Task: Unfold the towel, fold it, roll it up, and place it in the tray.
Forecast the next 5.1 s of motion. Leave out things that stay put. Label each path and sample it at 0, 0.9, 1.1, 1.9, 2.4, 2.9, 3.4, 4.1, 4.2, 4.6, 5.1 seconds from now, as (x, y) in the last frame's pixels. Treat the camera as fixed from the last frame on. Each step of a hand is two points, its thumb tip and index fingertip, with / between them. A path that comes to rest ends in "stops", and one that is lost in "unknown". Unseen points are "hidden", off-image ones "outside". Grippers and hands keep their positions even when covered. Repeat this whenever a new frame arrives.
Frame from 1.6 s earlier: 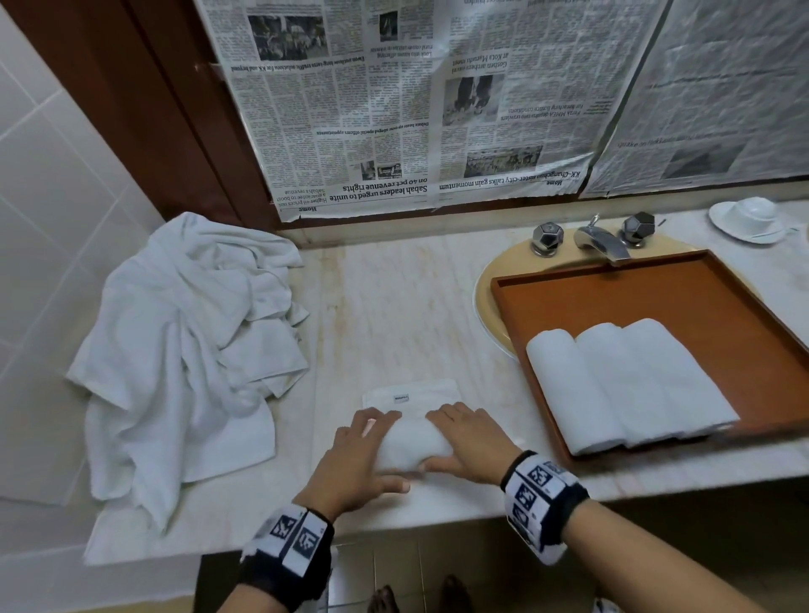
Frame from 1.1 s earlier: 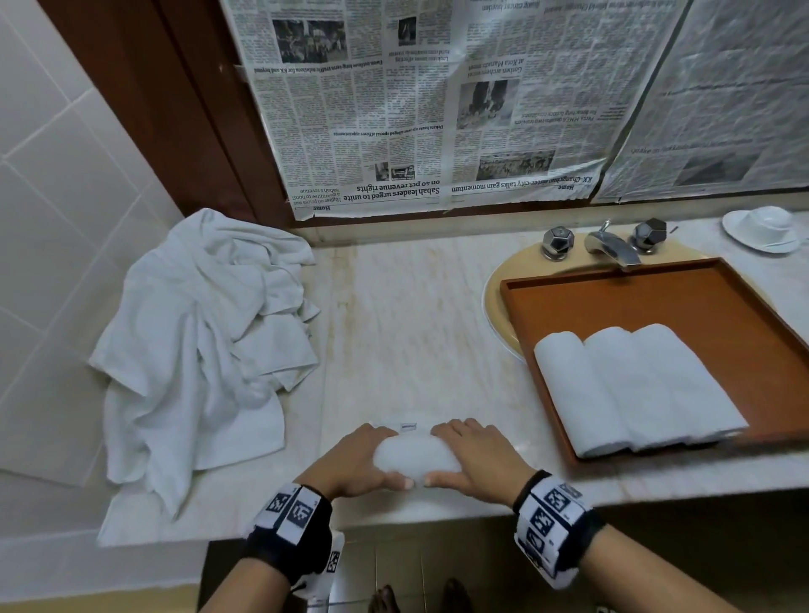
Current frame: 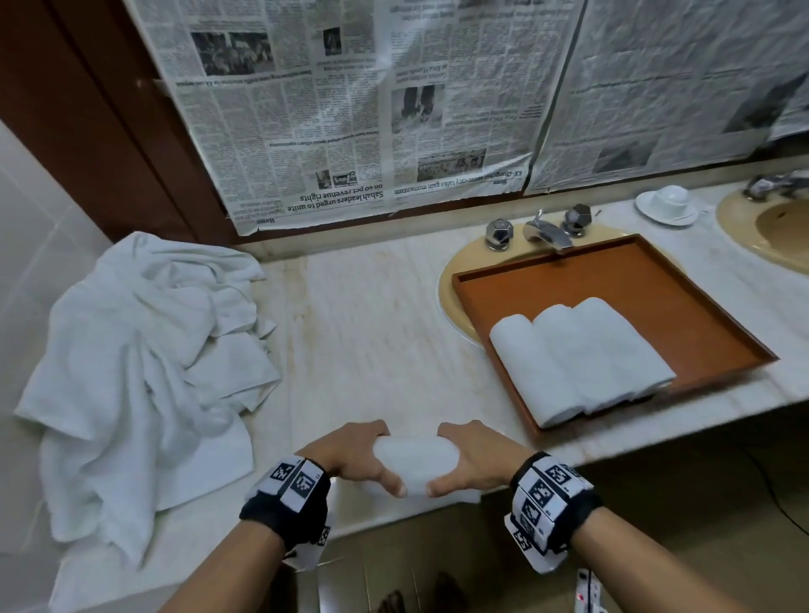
white rolled towel: (415, 460) (607, 351) (674, 319) (665, 327) (665, 330) (673, 329) (668, 335) stops
white hand towel: (139, 404) (139, 404) (139, 404) (139, 404) (139, 404) (139, 404) (139, 404) (139, 404) (139, 404) (139, 404) (172, 374)
left hand: (403, 494)/(391, 448) (594, 354)/(592, 321) (659, 317)/(659, 287) (659, 315)/(650, 306) (659, 314)/(651, 299) (663, 308)/(654, 288) (626, 312)/(610, 283) (349, 401)/(334, 359) (318, 405)/(304, 365) (237, 387)/(217, 357) (156, 357)/(129, 333)
right hand: (427, 491)/(436, 451) (618, 378)/(622, 354) (684, 341)/(688, 322) (675, 331)/(678, 338) (678, 338)/(681, 340) (686, 336)/(704, 326) (675, 328)/(694, 304) (412, 384)/(428, 338) (380, 388)/(395, 341) (298, 367)/(305, 328) (205, 337)/(222, 319)

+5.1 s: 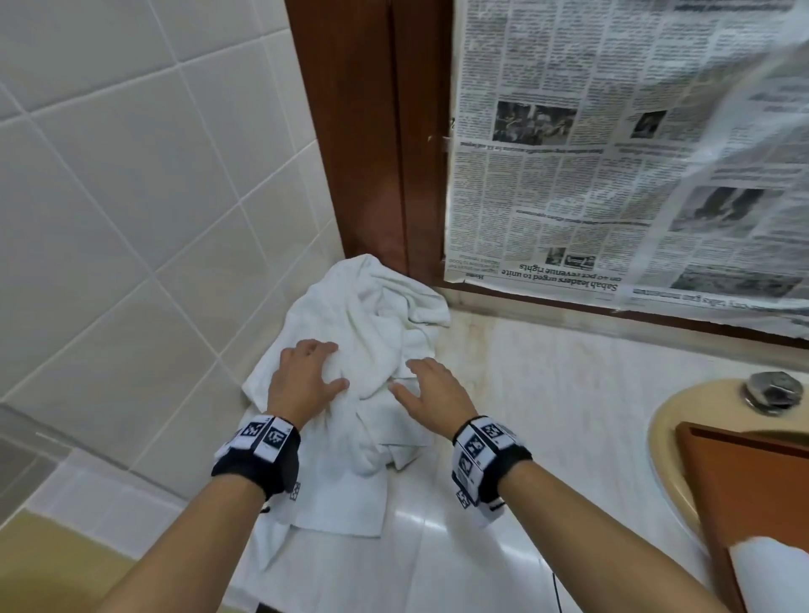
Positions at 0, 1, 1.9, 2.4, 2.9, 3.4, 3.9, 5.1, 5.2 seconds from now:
white hand towel: (351, 404) (368, 452) (433, 578) outside outside outside outside (539, 531) (540, 509)
left hand: (345, 383)/(334, 349) (386, 386)/(384, 341) (419, 432)/(431, 439) (457, 555)/(441, 567) (462, 598)/(463, 612) (417, 531)/(411, 526) (416, 506)/(396, 513) (458, 361)/(458, 374) (465, 350)/(466, 361)
right hand: (392, 385)/(409, 368) (435, 387)/(416, 370) (632, 608)/outside outside/(588, 609) outside outside outside (682, 411)/(679, 416) (671, 395)/(666, 399)

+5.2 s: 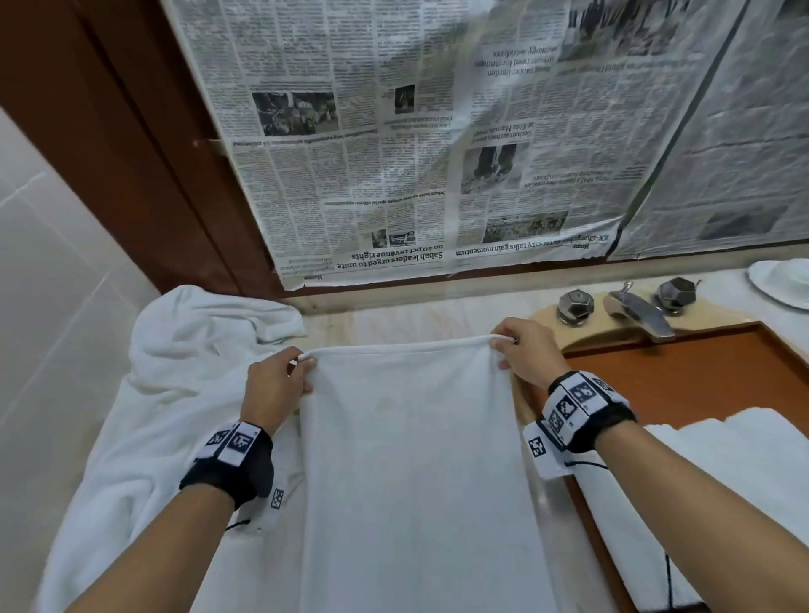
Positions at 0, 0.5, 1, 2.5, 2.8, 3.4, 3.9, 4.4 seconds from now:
white hand towel: (417, 487) (413, 443) (404, 455) (402, 452) (407, 474) (401, 490) (402, 488) (398, 469)
left hand: (308, 359)/(311, 370) (327, 337)/(318, 329) (347, 413)/(323, 391) (372, 398)/(353, 376) (337, 433)/(320, 412) (330, 452)/(318, 450) (316, 480)/(304, 451) (368, 430)/(353, 401)
right hand: (497, 340)/(494, 345) (466, 320)/(472, 305) (443, 396)/(458, 365) (424, 400)/(437, 370) (459, 420)/(475, 389) (447, 458)/(459, 419) (448, 457)/(460, 420) (419, 427)/(424, 395)

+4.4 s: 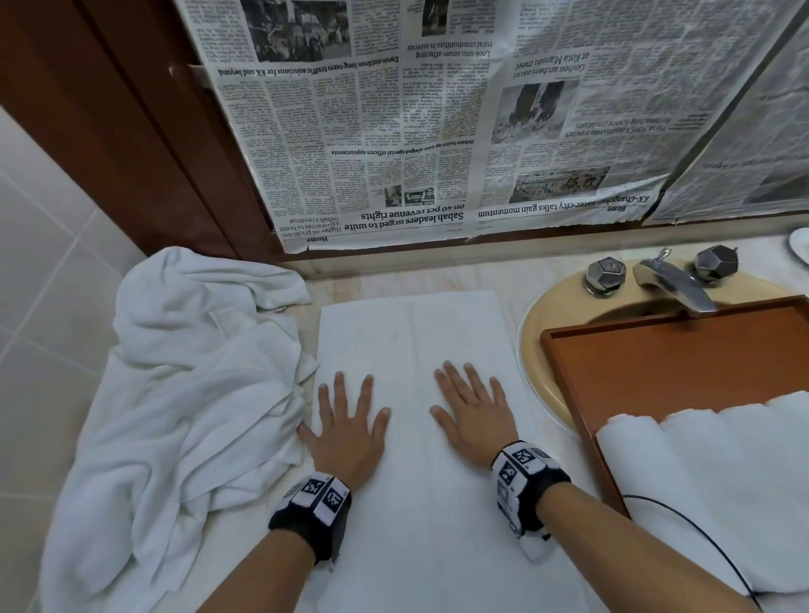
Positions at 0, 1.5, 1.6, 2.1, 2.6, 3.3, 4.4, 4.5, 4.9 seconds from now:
white hand towel: (415, 449) (426, 492) (428, 497) (421, 515) (427, 516) (432, 518) (430, 464) (429, 452) (428, 409)
left hand: (383, 408)/(365, 376) (373, 552)/(357, 507) (364, 554)/(348, 506) (329, 546)/(322, 543) (318, 598)/(308, 598) (385, 590)/(377, 538) (409, 423)/(395, 384) (406, 398)/(390, 365) (402, 344)/(389, 317)
right hand: (438, 406)/(440, 370) (475, 541)/(480, 482) (493, 544)/(497, 484) (474, 573)/(486, 509) (473, 572)/(485, 509) (463, 566)/(468, 503) (451, 422)/(452, 381) (446, 397)/(450, 361) (441, 345)/(444, 315)

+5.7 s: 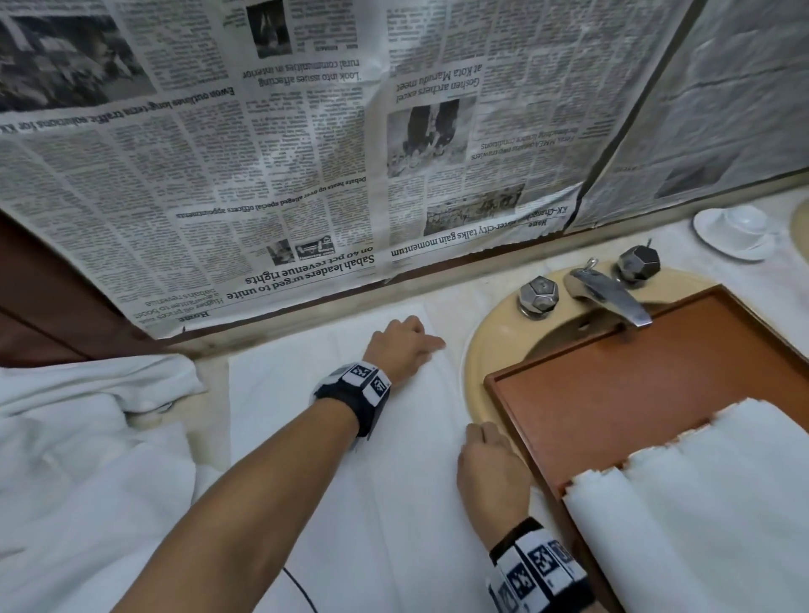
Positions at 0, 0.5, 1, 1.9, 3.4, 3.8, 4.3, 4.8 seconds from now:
white hand towel: (373, 480) (373, 483) (399, 493) (351, 448) (353, 546) (353, 556) (361, 533) (379, 510)
left hand: (427, 351)/(443, 342) (419, 356)/(423, 352) (440, 342)/(446, 336) (265, 400)/(285, 396) (289, 450)/(297, 434) (286, 456)/(292, 431) (332, 449)/(322, 410) (384, 413)/(379, 377)
right hand: (478, 496)/(473, 474) (459, 462)/(461, 458) (496, 428)/(498, 429) (325, 550)/(321, 516) outside outside (388, 540)/(409, 465) (397, 482)/(407, 427)

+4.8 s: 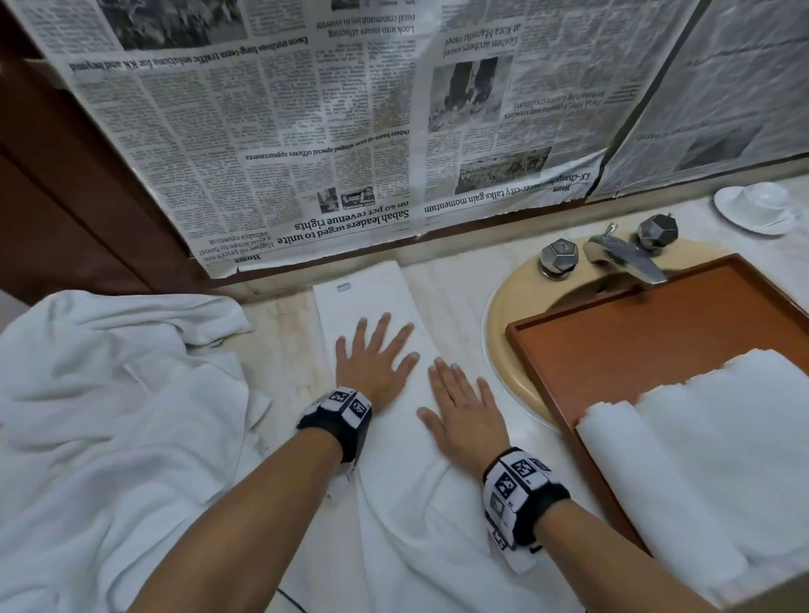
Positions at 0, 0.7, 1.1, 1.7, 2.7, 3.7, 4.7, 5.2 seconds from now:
white hand towel: (407, 436) (423, 460) (434, 494) (429, 505) (436, 506) (429, 481) (419, 465) (419, 483)
left hand: (413, 354)/(408, 324) (378, 417)/(370, 381) (389, 483)/(380, 438) (388, 475)/(381, 435) (376, 478)/(380, 437) (428, 553)/(413, 500) (405, 482)/(390, 437) (408, 571)/(390, 509)
right hand: (425, 408)/(433, 367) (473, 427)/(465, 396) (479, 587)/(493, 557) outside/(510, 607) outside (467, 529)/(464, 486) (430, 478)/(424, 438) (450, 565)/(444, 503)

